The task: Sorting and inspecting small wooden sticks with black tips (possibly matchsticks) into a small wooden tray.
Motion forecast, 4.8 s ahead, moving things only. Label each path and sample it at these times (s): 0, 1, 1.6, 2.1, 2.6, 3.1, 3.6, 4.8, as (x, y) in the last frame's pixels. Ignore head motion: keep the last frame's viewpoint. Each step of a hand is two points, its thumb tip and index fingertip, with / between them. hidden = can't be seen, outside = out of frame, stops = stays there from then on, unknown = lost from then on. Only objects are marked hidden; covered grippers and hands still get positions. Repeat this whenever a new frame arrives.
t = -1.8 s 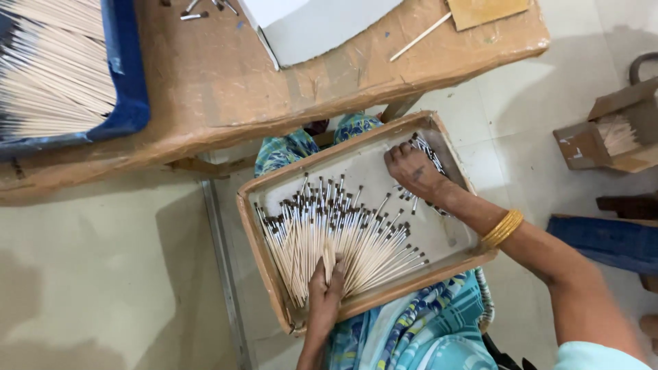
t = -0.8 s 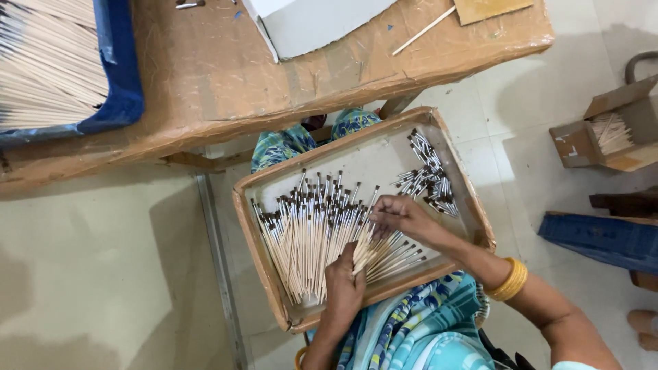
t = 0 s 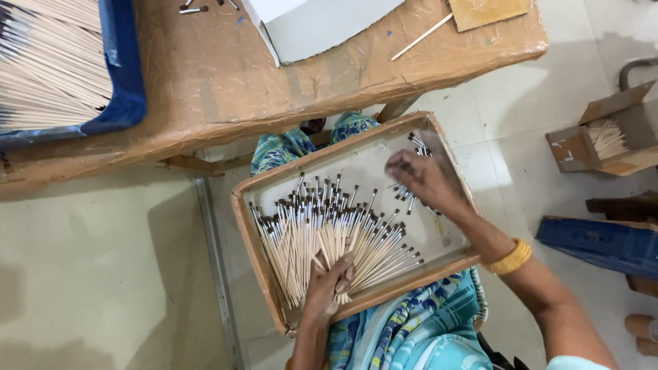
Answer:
bunch of wooden sticks: (335, 257) (365, 256) (340, 252) (343, 251) (355, 255) (336, 256) (343, 252) (344, 251)
left hand: (348, 252)/(349, 246) (362, 261)/(362, 243) (345, 261)/(342, 251) (361, 251)/(364, 243) (352, 264)/(350, 242) (349, 255)/(349, 240) (360, 253)/(364, 244) (360, 252)/(365, 242)
right hand: (392, 172)/(391, 168) (378, 214)/(380, 219) (396, 158)/(394, 154) (389, 202)/(389, 208) (382, 198)/(380, 198) (374, 184)/(376, 182) (378, 213)/(379, 216) (384, 209)/(383, 212)

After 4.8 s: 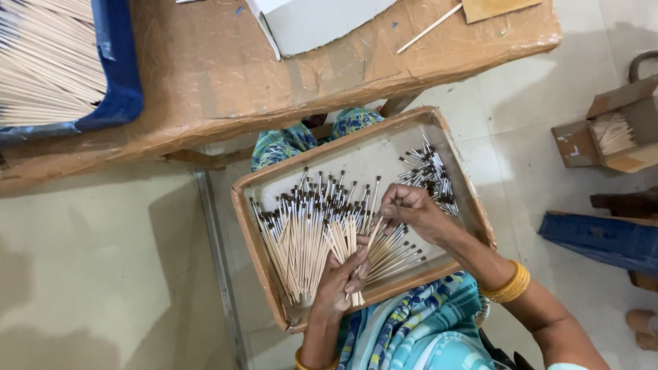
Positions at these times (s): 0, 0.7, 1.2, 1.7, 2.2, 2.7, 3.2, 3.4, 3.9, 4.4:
bunch of wooden sticks: (345, 250) (328, 252) (340, 253) (341, 251) (333, 256) (346, 251) (351, 253) (341, 257) (332, 259) (344, 249)
left hand: (361, 251)/(367, 241) (337, 261)/(341, 255) (354, 255)/(355, 238) (364, 256)/(366, 246) (341, 262)/(346, 253) (363, 256)/(370, 245) (369, 257)/(371, 245) (342, 263)/(340, 244) (346, 261)/(348, 251) (361, 254)/(369, 244)
right hand: (386, 208)/(385, 211) (410, 166)/(405, 158) (379, 203)/(377, 205) (379, 219)/(380, 222) (401, 188)/(395, 179) (388, 206)/(384, 210) (385, 222)/(382, 224) (419, 217)/(406, 204) (400, 177)/(403, 169) (391, 205)/(389, 209)

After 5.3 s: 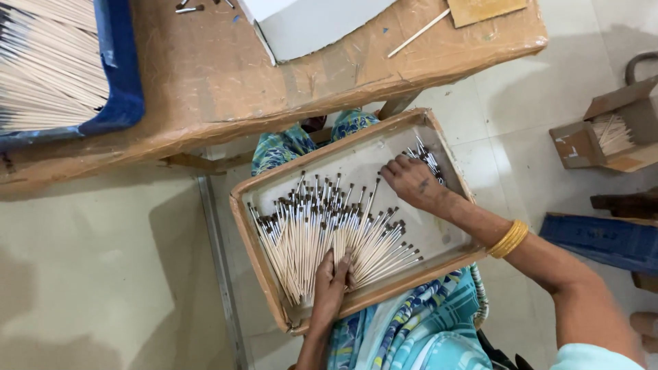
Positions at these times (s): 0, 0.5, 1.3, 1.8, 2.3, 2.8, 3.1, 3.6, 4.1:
bunch of wooden sticks: (338, 252) (343, 249) (335, 257) (339, 248) (354, 251) (335, 252) (340, 247) (338, 248) (333, 251)
left hand: (347, 258)/(352, 252) (358, 252)/(363, 239) (343, 265)/(339, 251) (356, 251)/(363, 238) (364, 256)/(366, 242) (344, 257)/(351, 249) (355, 251)/(362, 237) (359, 254)/(364, 243) (342, 262)/(345, 253)
right hand: (396, 179)/(389, 171) (388, 198)/(387, 200) (394, 187)/(388, 175) (380, 199)/(379, 202) (375, 220)/(375, 223) (388, 174)/(386, 166) (380, 200)/(378, 202) (380, 213)/(381, 215) (396, 179)/(391, 168)

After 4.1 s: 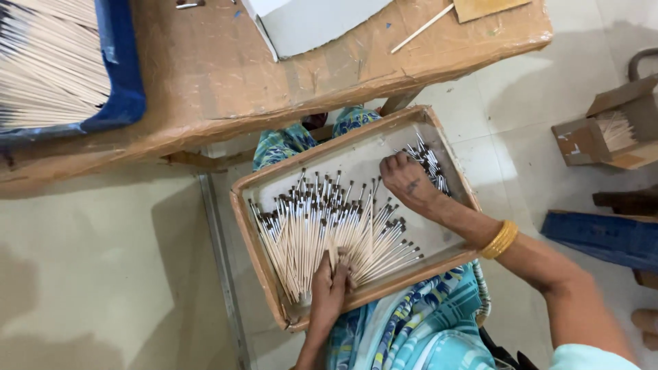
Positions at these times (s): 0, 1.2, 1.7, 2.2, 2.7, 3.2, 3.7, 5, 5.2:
bunch of wooden sticks: (333, 254) (330, 262) (344, 248) (348, 247) (341, 249) (339, 256) (338, 258) (350, 248) (348, 252)
left hand: (343, 264)/(346, 255) (339, 267)/(340, 254) (353, 252)/(357, 238) (367, 252)/(371, 242) (349, 254)/(356, 242) (346, 258)/(351, 249) (355, 257)/(362, 252) (361, 252)/(367, 245) (351, 258)/(356, 246)
right hand: (396, 180)/(391, 170) (394, 174)/(395, 172) (393, 165)/(397, 160) (380, 212)/(381, 215) (363, 228)/(354, 219) (385, 177)/(379, 169) (376, 216)/(375, 218) (373, 217)/(373, 220) (379, 222)/(372, 215)

